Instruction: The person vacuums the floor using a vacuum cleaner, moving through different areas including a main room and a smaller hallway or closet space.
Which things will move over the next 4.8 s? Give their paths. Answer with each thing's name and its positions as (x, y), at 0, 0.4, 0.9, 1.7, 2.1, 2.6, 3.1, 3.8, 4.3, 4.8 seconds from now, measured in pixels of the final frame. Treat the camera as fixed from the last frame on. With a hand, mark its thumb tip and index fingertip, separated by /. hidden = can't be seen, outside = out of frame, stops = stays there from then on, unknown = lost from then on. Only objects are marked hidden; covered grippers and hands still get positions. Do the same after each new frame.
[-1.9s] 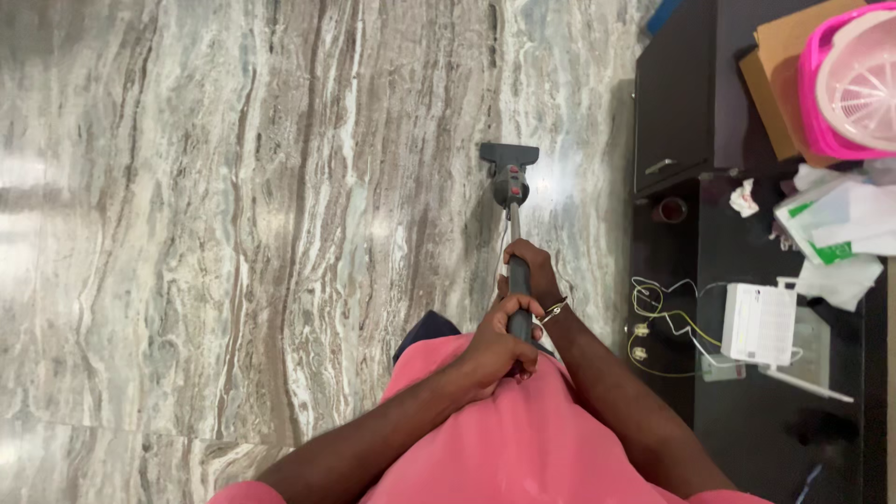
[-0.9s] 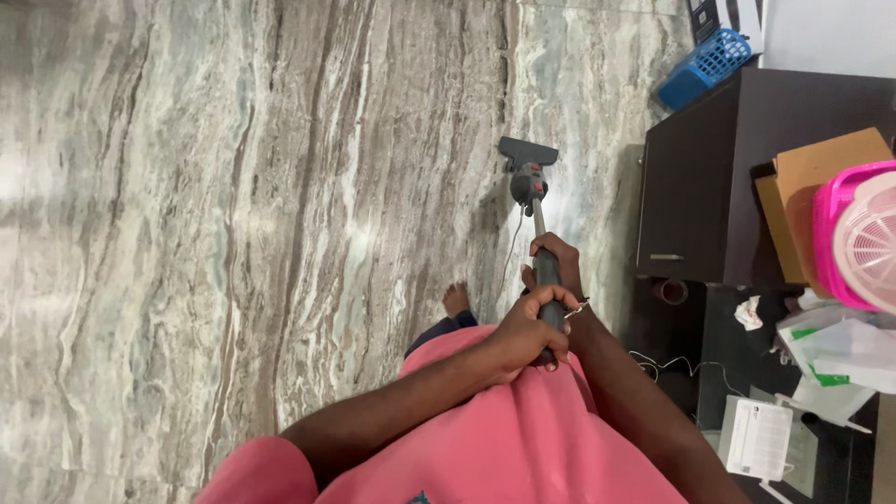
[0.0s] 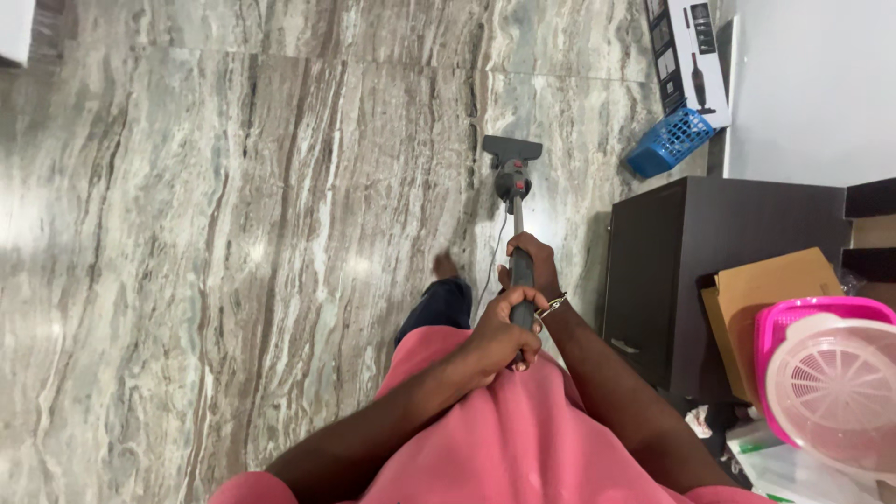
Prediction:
grey corded stick vacuum cleaner: (517, 206) (517, 135) (523, 66) outside outside outside outside outside outside outside
left hand: (537, 348)/(545, 305) (548, 253)/(559, 215) (562, 170)/(565, 152) (620, 3)/(628, 6) outside outside outside outside outside outside
right hand: (501, 266)/(512, 252) (508, 198)/(519, 183) (511, 137)/(523, 125) (567, 30)/(576, 12) outside outside outside outside outside outside

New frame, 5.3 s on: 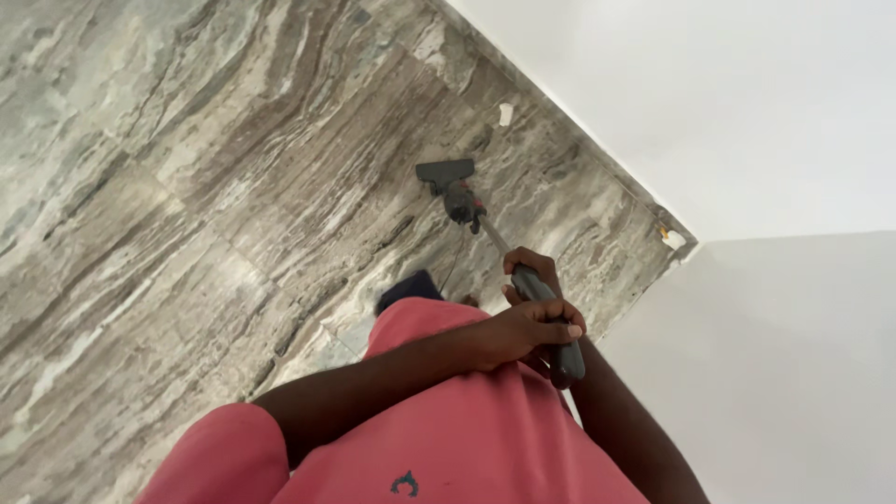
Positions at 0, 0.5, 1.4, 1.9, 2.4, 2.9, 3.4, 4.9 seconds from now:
grey corded stick vacuum cleaner: (486, 223) (497, 162) (515, 32) outside outside outside outside outside
left hand: (579, 331)/(585, 330) (605, 240)/(610, 243) (659, 46)/(655, 48) (633, 4)/outside outside outside outside outside
right hand: (502, 285)/(511, 271) (525, 215)/(532, 193) (563, 70)/(556, 39) (524, 54)/(516, 37) (460, 6)/(458, 0) outside outside outside

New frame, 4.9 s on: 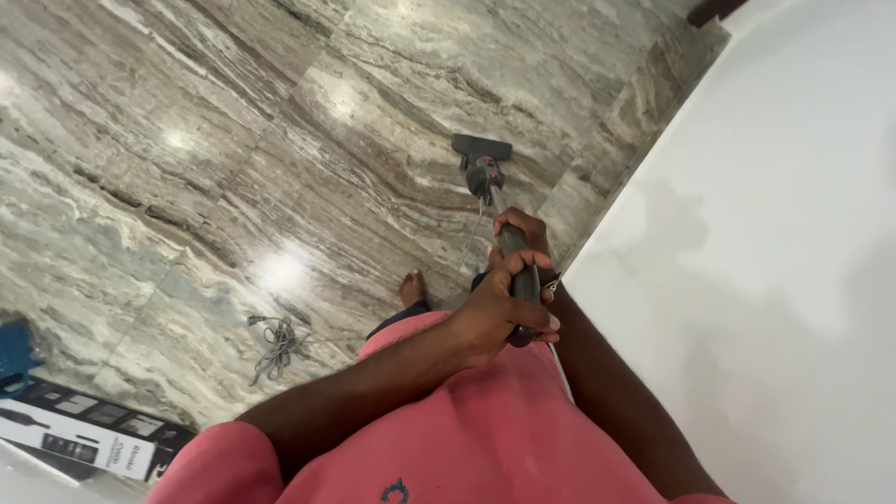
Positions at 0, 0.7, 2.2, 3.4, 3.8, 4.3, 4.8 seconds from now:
grey corded stick vacuum cleaner: (496, 195) (555, 112) outside outside outside outside outside
left hand: (549, 325)/(547, 267) (647, 215)/(626, 170) outside outside outside outside outside
right hand: (493, 252)/(498, 233) (554, 176)/(556, 156) outside outside outside outside outside

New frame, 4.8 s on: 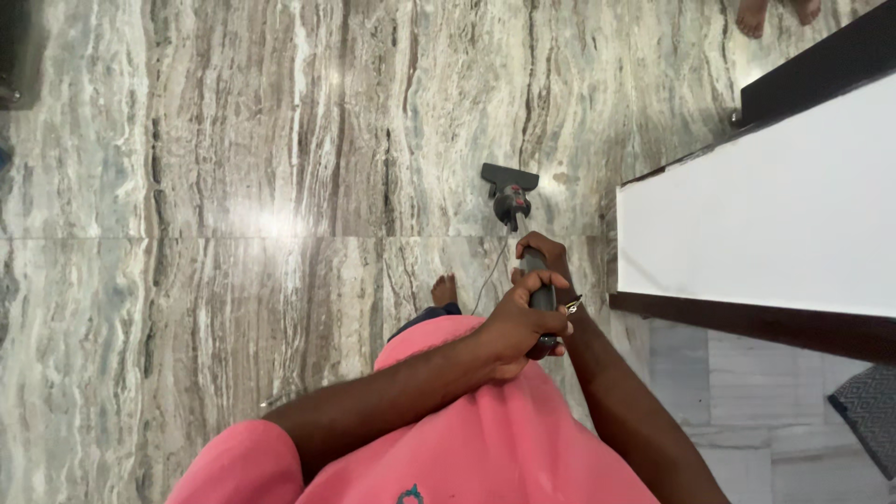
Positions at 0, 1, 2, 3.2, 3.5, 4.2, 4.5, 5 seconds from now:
grey corded stick vacuum cleaner: (519, 220) (573, 105) outside outside outside outside outside outside
left hand: (569, 326)/(564, 285) (636, 197)/(622, 164) (645, 36)/(634, 14) outside outside outside outside outside
right hand: (514, 275)/(520, 259) (565, 166)/(569, 151) (575, 37)/(579, 24) outside outside outside outside outside

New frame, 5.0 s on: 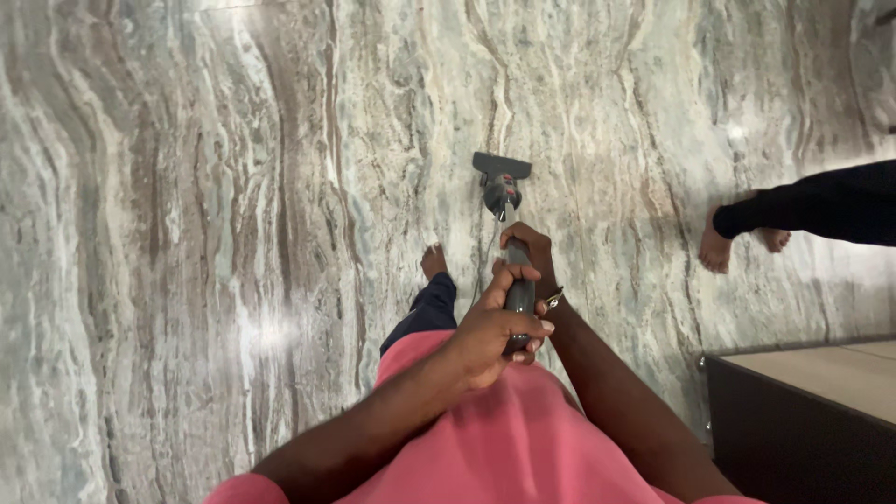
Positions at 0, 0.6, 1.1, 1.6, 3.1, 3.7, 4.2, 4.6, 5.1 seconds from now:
grey corded stick vacuum cleaner: (508, 210) (508, 121) (542, 41) outside outside outside outside outside outside
left hand: (545, 332)/(535, 279) (545, 223)/(540, 188) (574, 110)/(563, 90) (598, 35)/(587, 19) outside outside outside outside outside
right hand: (497, 258)/(508, 247) (500, 176)/(507, 169) (526, 103)/(533, 96) (544, 41)/(553, 28) outside outside outside outside outside

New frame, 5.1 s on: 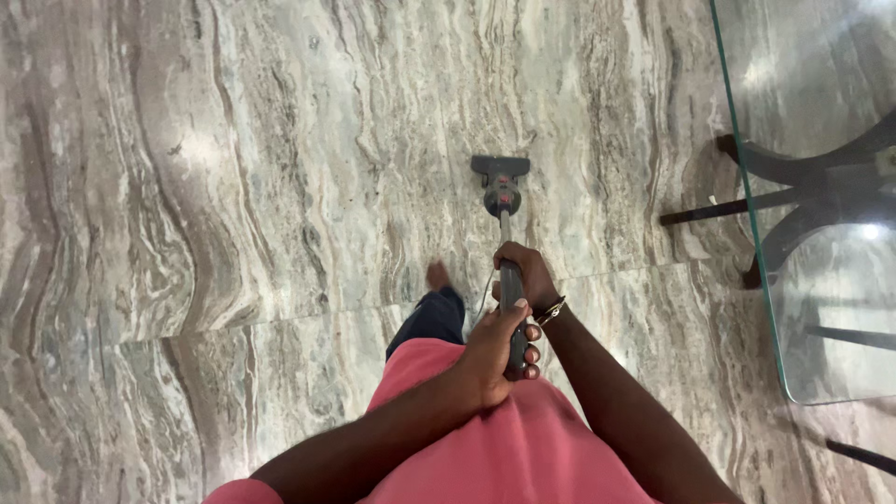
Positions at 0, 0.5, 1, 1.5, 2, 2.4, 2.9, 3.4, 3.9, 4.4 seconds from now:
grey corded stick vacuum cleaner: (504, 218) (497, 124) (513, 52) outside outside outside outside outside outside outside
left hand: (524, 304)/(525, 315) (529, 189)/(529, 207) (547, 115)/(548, 135) (570, 28)/(564, 44) outside outside outside outside outside outside
right hand: (496, 285)/(500, 265) (497, 192)/(502, 177) (508, 124)/(514, 111) (532, 58)/(535, 41) outside outside outside outside outside outside

